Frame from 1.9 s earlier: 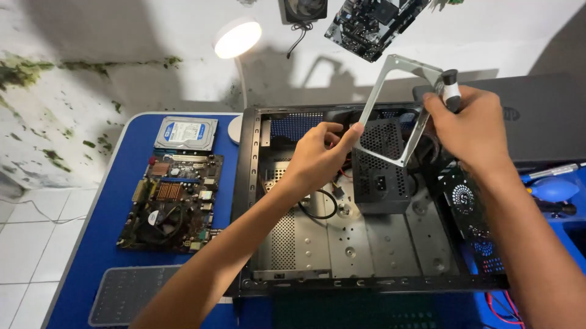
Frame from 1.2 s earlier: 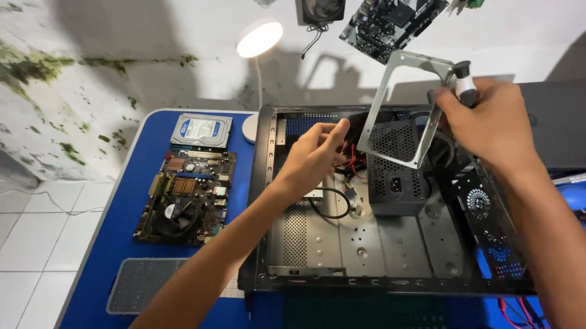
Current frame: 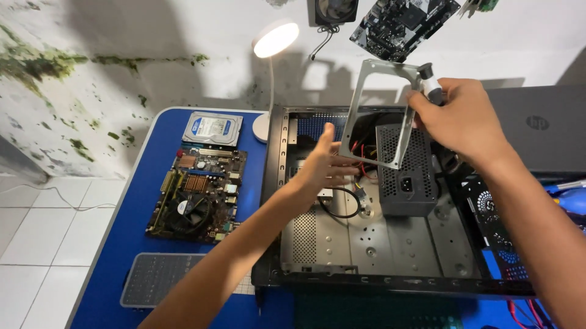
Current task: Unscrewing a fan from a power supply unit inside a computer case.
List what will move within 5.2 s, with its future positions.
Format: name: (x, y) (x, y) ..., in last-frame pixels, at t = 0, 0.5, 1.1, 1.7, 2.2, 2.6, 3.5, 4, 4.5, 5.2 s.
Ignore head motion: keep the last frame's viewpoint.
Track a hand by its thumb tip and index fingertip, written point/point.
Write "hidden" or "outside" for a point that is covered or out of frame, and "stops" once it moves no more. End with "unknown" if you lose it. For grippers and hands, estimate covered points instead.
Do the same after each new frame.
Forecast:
silver metal bracket frame: (381, 113) (303, 123) (223, 146) (203, 159) (212, 165) (216, 167) (231, 168) stops
black and silver screwdriver: (434, 92) (343, 98) (241, 112) (228, 137) (219, 153) (237, 139) (449, 133) (453, 137) (461, 139) (444, 153)
black power supply unit: (406, 170) (406, 170) (406, 170) (406, 170) (406, 170) (406, 170) (411, 161) (416, 164) (417, 169) (406, 167)
left hand: (328, 126)/(349, 145) (275, 134)/(273, 134) (200, 161)/(201, 160) (180, 173)/(190, 180) (195, 170)/(198, 172) (198, 158)/(191, 159) (441, 173)/(377, 137) (443, 177)/(384, 135) (400, 160)/(389, 141) (419, 157)/(367, 126)
right hand: (410, 92)/(420, 122) (328, 112)/(334, 129) (235, 130)/(248, 131) (230, 151)/(231, 153) (236, 160)/(237, 160) (249, 146)/(253, 149) (438, 136)/(443, 147) (430, 136)/(442, 153) (436, 139)/(440, 157) (422, 161)/(413, 147)

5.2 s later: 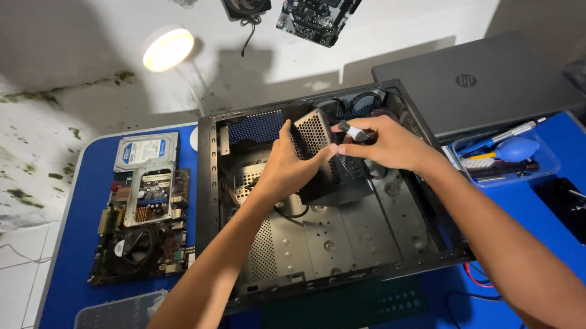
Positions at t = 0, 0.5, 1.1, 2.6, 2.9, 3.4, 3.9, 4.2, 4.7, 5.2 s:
black and silver screwdriver: (362, 136) (356, 133) (366, 138) (370, 159) (374, 164) (373, 161) (374, 158) hidden hidden hidden
black power supply unit: (330, 157) (332, 156) (321, 161) (324, 160) (328, 159) (328, 157) (333, 152) (338, 145) (345, 140) (352, 137)
left hand: (333, 147)/(285, 121) (336, 149)/(287, 120) (320, 145)/(272, 131) (313, 144)/(280, 127) (293, 152)/(291, 125) (294, 149)/(291, 131) (327, 146)/(298, 126) (325, 129)/(296, 114) (327, 125)/(297, 124) (328, 122)/(297, 126)
right hand: (341, 149)/(332, 135) (339, 156)/(342, 146) (352, 149)/(359, 155) (331, 130)/(352, 149) (323, 135)/(349, 145) (326, 136)/(351, 138) (340, 131)/(347, 136) (335, 116)/(337, 131) (350, 113)/(339, 126) (364, 98)/(342, 118)

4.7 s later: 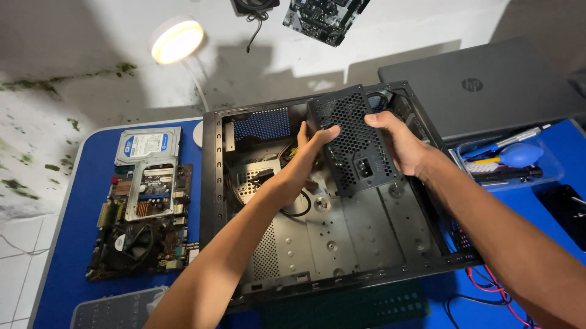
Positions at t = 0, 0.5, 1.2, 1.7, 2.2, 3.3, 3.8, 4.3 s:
black power supply unit: (353, 141) (360, 138) (368, 136) (371, 136) (372, 138) (363, 132) (351, 132) (335, 143)
left hand: (339, 124)/(304, 123) (341, 122)/(305, 125) (350, 143)/(311, 125) (356, 146)/(311, 126) (360, 148)/(310, 129) (326, 123)/(312, 119) (309, 111)/(316, 120) (322, 116)/(313, 123)
right hand: (360, 114)/(346, 127) (373, 99)/(349, 119) (385, 96)/(361, 109) (388, 95)/(365, 107) (389, 98)/(366, 106) (375, 81)/(352, 106) (352, 90)/(352, 119) (337, 109)/(374, 124)

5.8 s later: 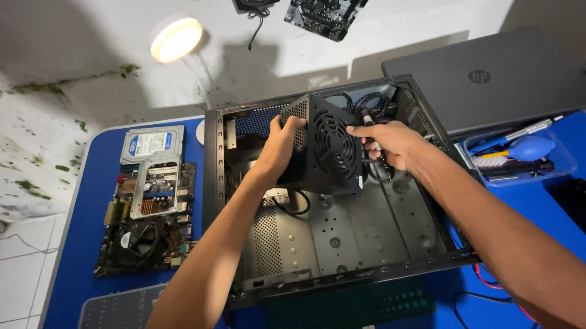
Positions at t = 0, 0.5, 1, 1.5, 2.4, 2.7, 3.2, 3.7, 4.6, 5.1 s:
black and silver screwdriver: (375, 143) (372, 148) (371, 145) (368, 148) (370, 108) (373, 107) hidden hidden hidden hidden
black power supply unit: (321, 143) (318, 148) (315, 145) (317, 138) (314, 135) (315, 134) (322, 138) (323, 142) (338, 144) (345, 139)
left hand: (302, 120)/(281, 121) (312, 121)/(281, 120) (318, 126)/(275, 117) (302, 115)/(292, 113) (301, 101)/(291, 122) (293, 102)/(286, 127) (305, 110)/(286, 123) (316, 107)/(292, 122) (307, 123)/(293, 124) (314, 123)/(295, 128)
right hand: (348, 131)/(362, 134) (346, 137)/(359, 140) (344, 124)/(357, 137) (344, 99)/(349, 134) (337, 97)/(354, 119) (340, 96)/(351, 120) (341, 102)/(349, 126) (340, 106)/(348, 139) (358, 88)/(343, 124) (367, 85)/(343, 118)

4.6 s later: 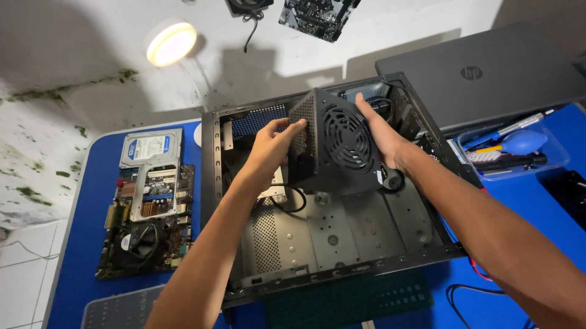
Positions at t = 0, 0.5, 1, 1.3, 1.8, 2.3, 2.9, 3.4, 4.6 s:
black and silver screwdriver: hidden hidden hidden hidden hidden hidden (389, 80) (418, 67) (360, 119)
black power supply unit: (333, 142) (339, 137) (342, 139) (345, 140) (351, 145) (351, 146) (341, 143) stops
left hand: (302, 122)/(289, 124) (309, 121)/(290, 128) (320, 118)/(321, 127) (331, 107)/(336, 116) (327, 111)/(354, 125) (332, 121)/(325, 114) (328, 112)/(314, 109) (322, 120)/(313, 116) (320, 119)/(309, 121)
right hand: (350, 87)/(337, 122) (359, 83)/(337, 117) (361, 86)/(330, 117) (365, 91)/(336, 120) (366, 88)/(337, 114) (363, 83)/(340, 103) (377, 75)/(384, 96) (410, 56)/(422, 55) (345, 129)/(363, 114)

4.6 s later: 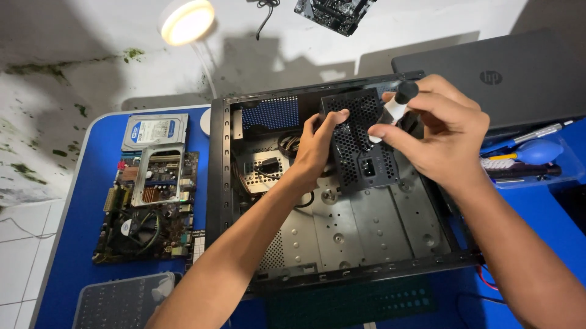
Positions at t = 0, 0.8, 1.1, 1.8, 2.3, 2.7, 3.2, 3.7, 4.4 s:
black and silver screwdriver: (388, 117) (379, 127) (379, 116) (385, 116) (389, 113) (384, 120) (388, 114) (386, 112) (381, 123)
left hand: (344, 114)/(327, 115) (337, 111)/(324, 122) (340, 112)/(321, 119) (340, 113)/(321, 119) (343, 116)/(340, 130) (339, 112)/(314, 117) (340, 113)/(313, 119) stops
right hand: (370, 126)/(392, 112) (365, 142)/(378, 126) (373, 127)/(394, 118) (365, 133)/(390, 127) (382, 128)/(375, 125) (363, 137)/(386, 132) (373, 131)/(390, 123) (378, 124)/(391, 134) (365, 142)/(387, 142)

